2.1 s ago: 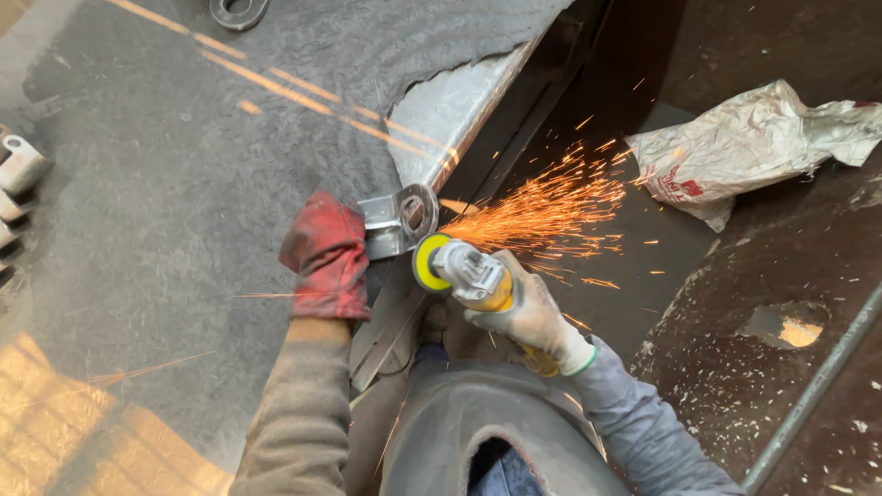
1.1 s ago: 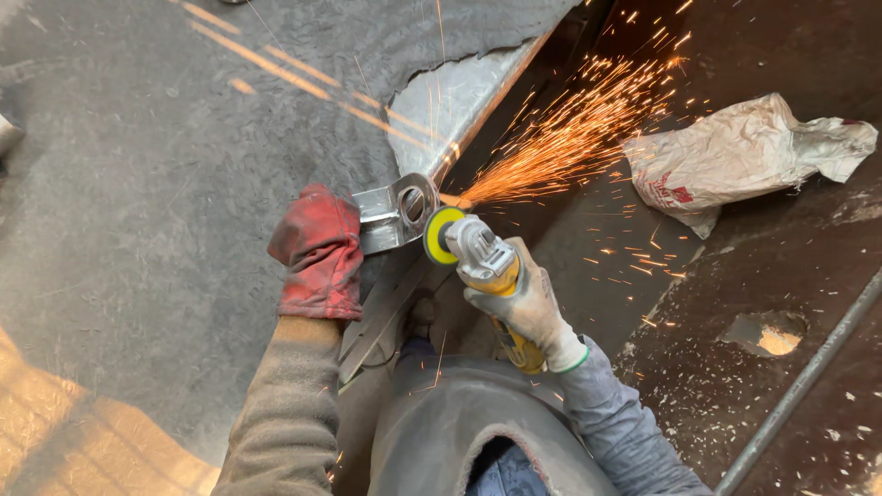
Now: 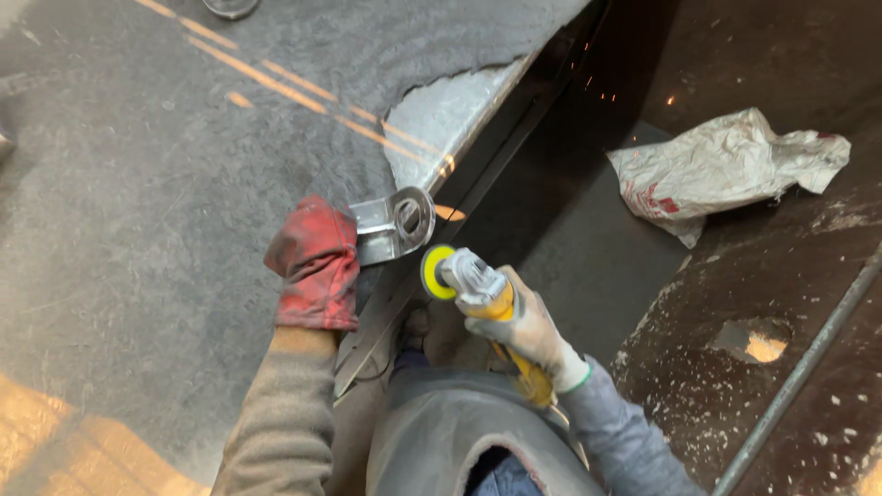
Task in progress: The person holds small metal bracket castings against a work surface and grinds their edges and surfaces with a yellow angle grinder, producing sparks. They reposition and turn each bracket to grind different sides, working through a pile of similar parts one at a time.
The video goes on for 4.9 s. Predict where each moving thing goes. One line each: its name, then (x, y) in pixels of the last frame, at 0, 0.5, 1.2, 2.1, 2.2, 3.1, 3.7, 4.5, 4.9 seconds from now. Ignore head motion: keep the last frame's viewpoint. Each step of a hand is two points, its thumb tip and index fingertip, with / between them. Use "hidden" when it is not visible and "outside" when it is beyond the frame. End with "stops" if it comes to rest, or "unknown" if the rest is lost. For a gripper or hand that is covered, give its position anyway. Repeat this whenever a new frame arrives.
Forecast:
yellow angle grinder: (493, 309) (505, 263) (611, 311) (461, 170) (429, 145) (351, 121) (348, 125) (355, 155) (340, 156)
metal bracket with round hole: (386, 227) (385, 228) (328, 245) (319, 208) (319, 205) (310, 218) (305, 217) stops
left hand: (356, 209)/(321, 199) (357, 222)/(317, 209) (317, 293)/(258, 279) (328, 241)/(282, 217) (330, 242)/(274, 215) (318, 252)/(277, 228) (316, 246)/(269, 222) (318, 239)/(279, 229) (318, 239)/(274, 222)
right hand: (467, 326)/(475, 287) (483, 274)/(484, 232) (622, 282)/(600, 277) (443, 172)/(437, 135) (400, 152)/(404, 113) (327, 143)/(319, 108) (330, 157)/(317, 103) (343, 189)/(324, 129) (331, 192)/(324, 147)

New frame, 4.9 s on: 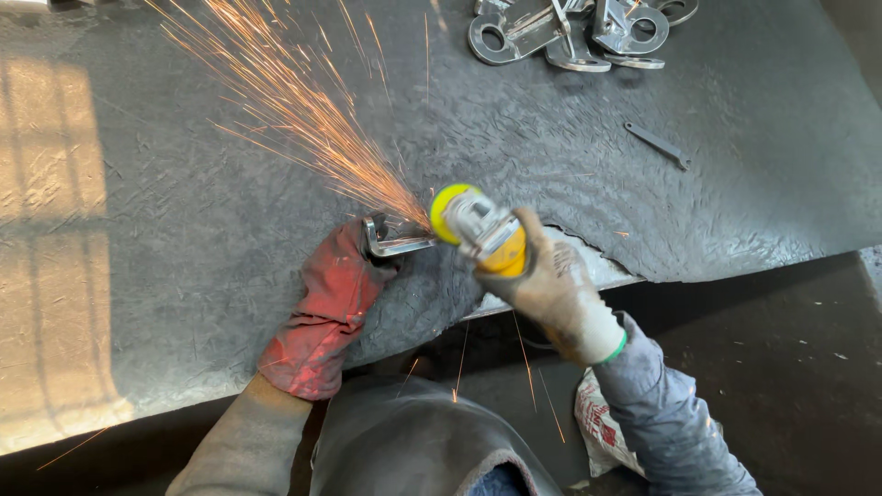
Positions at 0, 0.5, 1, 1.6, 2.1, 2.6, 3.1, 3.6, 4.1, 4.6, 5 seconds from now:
yellow angle grinder: (504, 252) (504, 247) (521, 233) (527, 262) (481, 261) (533, 254) (474, 276) (463, 274) (468, 281) (468, 259) (472, 260)
metal bracket with round hole: (401, 242) (404, 242) (410, 241) (409, 239) (385, 233) (417, 235) (404, 229) (396, 223) (402, 229) (377, 222) (386, 223)
left hand: (400, 266)/(381, 222) (390, 268)/(378, 228) (390, 270)/(381, 231) (384, 263)/(375, 229) (382, 256)/(378, 243) (388, 265)/(381, 242) (377, 253)/(377, 244) (374, 243)/(377, 240) (372, 246)/(373, 239) (381, 249)/(376, 245) (379, 252)/(380, 239)
right hand: (474, 270)/(496, 231) (469, 266)/(493, 216) (487, 244)/(513, 211) (498, 287)/(516, 243) (459, 302)/(447, 228) (508, 285)/(520, 237) (456, 316)/(451, 254) (446, 312)/(439, 252) (443, 318)/(428, 234) (449, 298)/(445, 241) (456, 303)/(444, 241)

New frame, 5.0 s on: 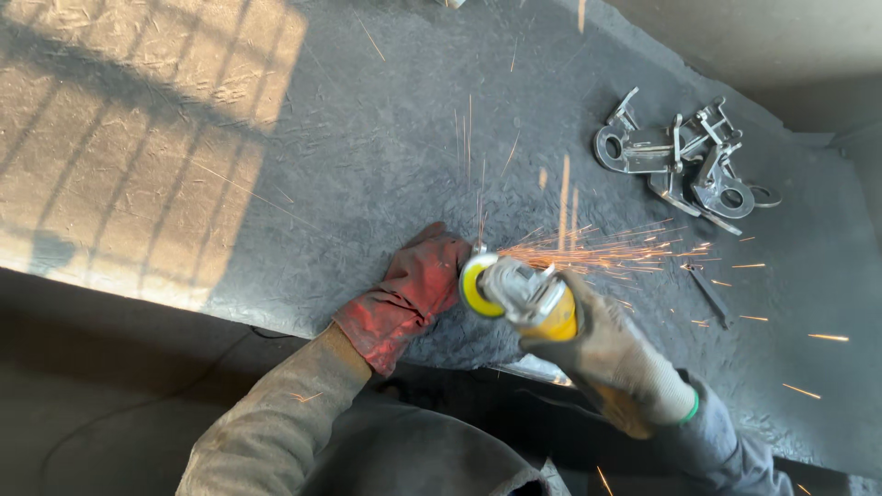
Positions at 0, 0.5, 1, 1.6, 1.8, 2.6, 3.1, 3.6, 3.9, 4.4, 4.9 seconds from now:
yellow angle grinder: (554, 317) (572, 303) (603, 333) (615, 456) (612, 480) (595, 467) (555, 422) (552, 408) (541, 400) (541, 391) (536, 372)
metal bracket with round hole: (482, 251) (491, 263) (499, 275) (468, 231) (455, 234) (454, 275) (471, 293) (470, 301) (470, 297) (466, 287) (460, 278)
left hand: (463, 272)/(472, 262) (470, 269)/(471, 255) (478, 283)/(471, 260) (447, 294)/(475, 275) (455, 290)/(478, 267) (436, 300)/(415, 265) (444, 312)/(437, 285) (443, 318)/(435, 290) (442, 312)/(434, 286) (439, 305)/(429, 280) (433, 295)/(415, 280)
right hand: (527, 347)/(533, 290) (535, 321)/(537, 269) (566, 345)/(595, 291) (646, 447)/(613, 419) (649, 481)/(619, 442) (622, 463)/(599, 433) (526, 425)/(559, 387) (516, 413)/(555, 371) (511, 404)/(540, 371) (507, 393)/(543, 363) (503, 374)/(540, 346)

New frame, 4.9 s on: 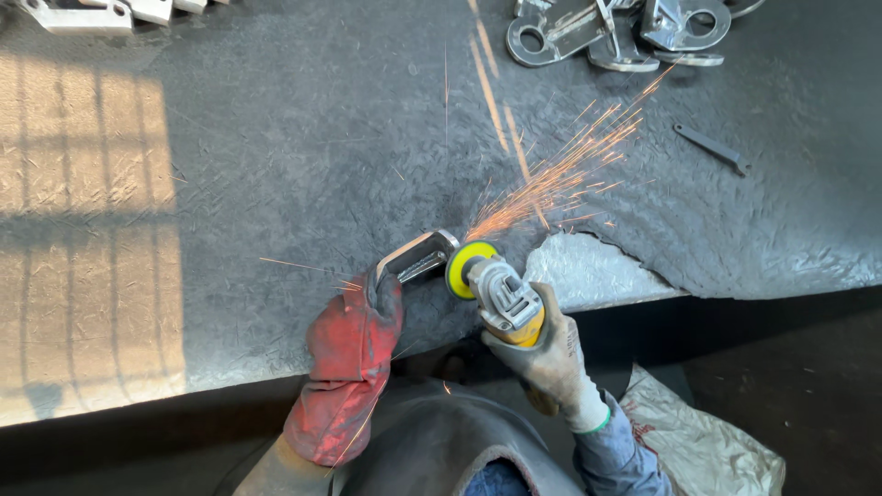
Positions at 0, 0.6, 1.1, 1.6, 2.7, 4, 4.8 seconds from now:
yellow angle grinder: (517, 318) (509, 310) (523, 278) (489, 254) (472, 268) (482, 258) (476, 252)
metal bracket with round hole: (413, 256) (407, 250) (374, 269) (382, 273) (379, 272) (406, 260) (412, 244)
left hand: (392, 285)/(370, 279) (379, 277)/(361, 276) (338, 217)/(329, 210) (349, 214)/(319, 210) (352, 220)/(322, 222) (374, 169)/(350, 173) (399, 145)/(370, 151)
right hand: (483, 334)/(513, 290) (481, 328)/(505, 286) (492, 288)/(513, 253) (462, 272)/(479, 226) (452, 293)/(468, 243) (466, 281)/(487, 232) (465, 273)/(486, 223)

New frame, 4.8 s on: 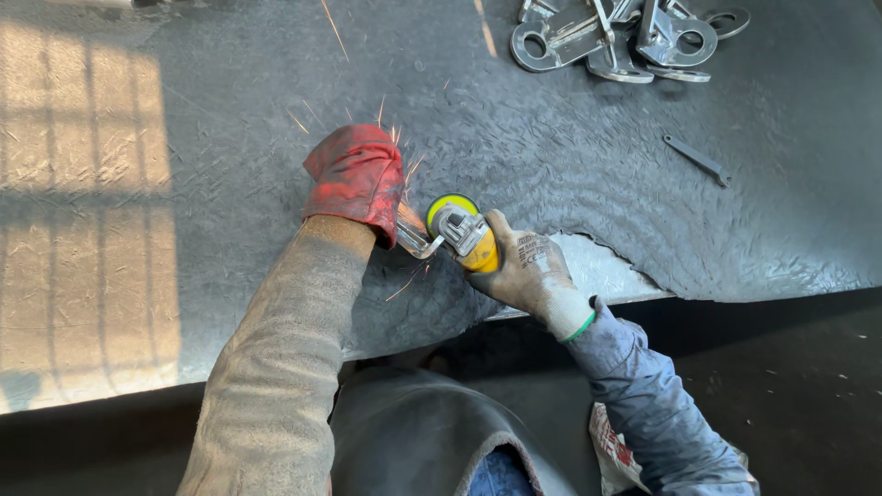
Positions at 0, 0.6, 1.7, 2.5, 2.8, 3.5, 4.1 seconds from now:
yellow angle grinder: (477, 248) (474, 253) (579, 452) (521, 463) (498, 439) (518, 422) (517, 441)
metal bracket with round hole: (413, 238) (412, 241) (380, 252) (448, 308) stops
left hand: (406, 138)/(375, 143) (408, 137)/(376, 145) (375, 191)/(343, 192) (476, 243)/(444, 245) stops
right hand: (466, 269)/(487, 220) (472, 278)/(487, 223) (618, 451)/(587, 415) (538, 462)/(528, 426) (512, 429)/(503, 397) (516, 412)/(523, 379) (490, 439)/(512, 406)

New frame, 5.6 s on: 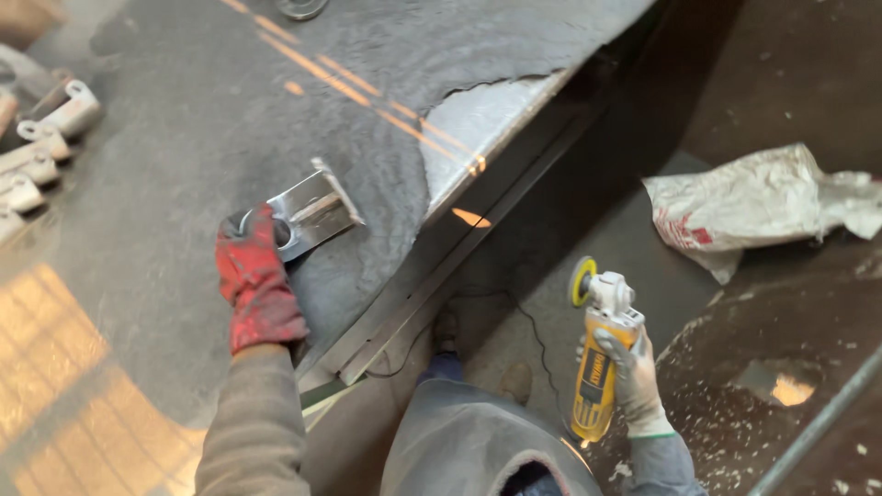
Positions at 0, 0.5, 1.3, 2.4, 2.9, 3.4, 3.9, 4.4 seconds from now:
yellow angle grinder: (602, 351) (551, 301) (434, 290) (398, 303) (458, 274) (464, 291) (473, 301) (477, 318)
metal bracket with round hole: (306, 214) (366, 271) (352, 279) (356, 268) (366, 270) (358, 264) (345, 260) (353, 262)
left hand: (269, 205)/(263, 218) (345, 320)/(331, 287) (337, 314)/(329, 293) (332, 311)/(330, 292) (350, 335)/(336, 293) (343, 319)/(330, 289) (322, 310)/(314, 294) (332, 313)/(324, 295)
right hand: (597, 335)/(601, 311) (534, 314)/(534, 274) (425, 336)/(414, 278) (390, 344)/(381, 282) (442, 319)/(443, 271) (447, 307)/(436, 272) (454, 317)/(451, 280) (456, 352)/(456, 302)

